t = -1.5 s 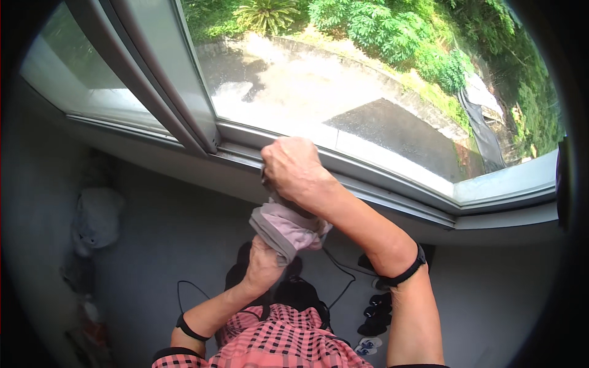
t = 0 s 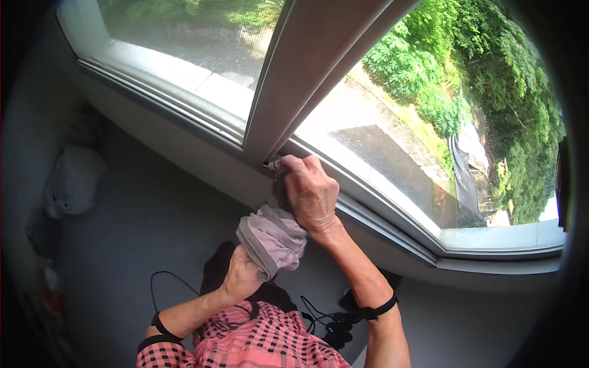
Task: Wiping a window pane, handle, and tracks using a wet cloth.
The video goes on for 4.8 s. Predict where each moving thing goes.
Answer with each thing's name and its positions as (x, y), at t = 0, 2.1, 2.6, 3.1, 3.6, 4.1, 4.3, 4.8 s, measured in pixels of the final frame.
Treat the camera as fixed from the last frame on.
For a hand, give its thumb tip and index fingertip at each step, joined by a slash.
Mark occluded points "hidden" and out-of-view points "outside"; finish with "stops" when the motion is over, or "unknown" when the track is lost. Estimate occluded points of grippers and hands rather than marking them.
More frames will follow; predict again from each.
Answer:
pink and grey cloth: (273, 236) (278, 252) (362, 268) (396, 280) (390, 278) (394, 276) (401, 270) (397, 273)
left hand: (276, 263)/(283, 253) (262, 258)/(256, 238) (353, 276)/(350, 264) (396, 289)/(398, 286) (393, 287)/(392, 285) (392, 284)/(392, 280) (403, 281)/(404, 276) (395, 283)/(396, 278)
right hand: (293, 174)/(288, 161) (316, 209)/(323, 202) (392, 246)/(393, 240) (425, 263)/(427, 262) (415, 257)/(415, 253) (427, 260)/(428, 260) (435, 253)/(436, 254) (426, 253)/(427, 255)

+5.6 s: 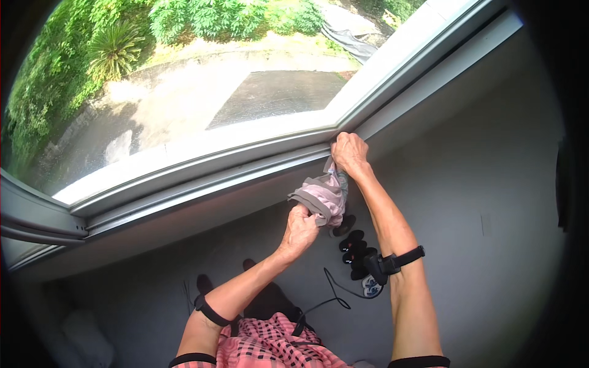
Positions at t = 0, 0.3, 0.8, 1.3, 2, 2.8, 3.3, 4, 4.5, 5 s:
pink and grey cloth: (324, 195) (277, 226) (148, 285) (173, 272) (256, 237) (201, 256) (222, 245) (223, 245) (163, 265) (72, 254)
left hand: (323, 212)/(328, 206) (278, 247)/(282, 237) (157, 301)/(150, 292) (183, 293)/(180, 284) (255, 270)/(257, 261) (211, 275)/(196, 267) (216, 269)/(210, 259) (232, 259)/(228, 251) (149, 277)/(156, 250) (73, 273)/(56, 264)
right hand: (335, 144)/(341, 147) (278, 165)/(283, 165) (120, 234)/(122, 230) (155, 221)/(149, 211) (254, 167)/(265, 167) (167, 215)/(169, 211) (230, 191)/(234, 187) (237, 260)/(230, 232) (169, 266)/(163, 247) (166, 254)/(155, 230)

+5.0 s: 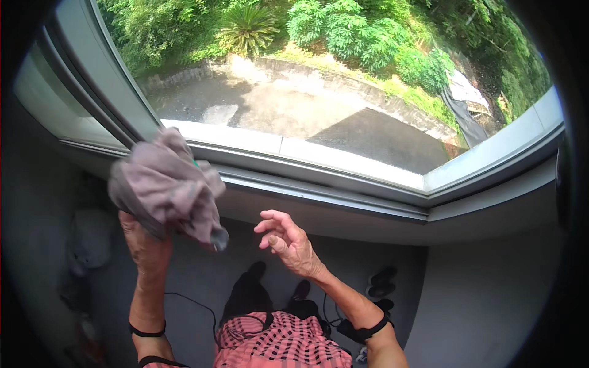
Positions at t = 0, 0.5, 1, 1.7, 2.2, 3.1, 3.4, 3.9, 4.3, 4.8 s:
pink and grey cloth: (170, 189) (307, 180) (456, 65) (535, 134) (519, 164) (489, 203) (448, 212) (457, 204) (425, 218) (406, 246)
left hand: (160, 205)/(144, 186) (288, 179)/(295, 161) (440, 57)/(491, 44) (518, 132)/(540, 128) unknown
right hand: (271, 240)/(265, 214) (328, 287)/(328, 281) (341, 321)/(340, 322) (337, 324)/(334, 325) (340, 325)/(337, 325) (335, 330)/(332, 331) (340, 324)/(337, 324) (342, 322)/(339, 322) (337, 323)/(334, 324) (333, 332)/(329, 334)

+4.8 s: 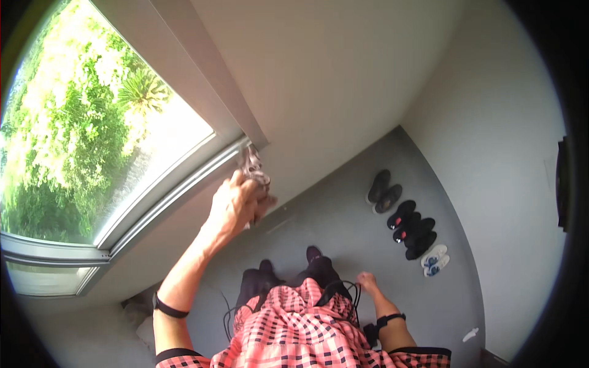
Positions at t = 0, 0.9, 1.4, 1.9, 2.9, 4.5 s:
pink and grey cloth: (255, 182) hidden hidden (84, 62) (212, 142) (255, 138)
right hand: (358, 277)/(358, 281) (350, 252)/(349, 258) (348, 279)/(348, 282) (346, 273)/(345, 275) (347, 271)/(345, 273) (357, 269)/(356, 271)

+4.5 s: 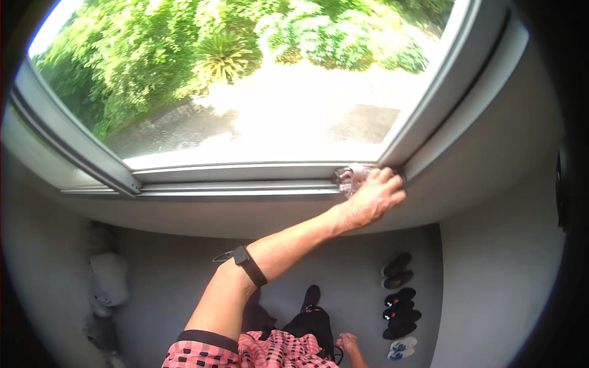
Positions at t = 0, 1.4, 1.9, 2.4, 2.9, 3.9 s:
pink and grey cloth: (359, 178) hidden (141, 170) (146, 136) (441, 4) (306, 155)
right hand: (341, 332)/(338, 333) (316, 270)/(315, 276) (341, 316)/(338, 320) (325, 272)/(323, 276) (343, 313)/(339, 315) (334, 331)/(334, 332)

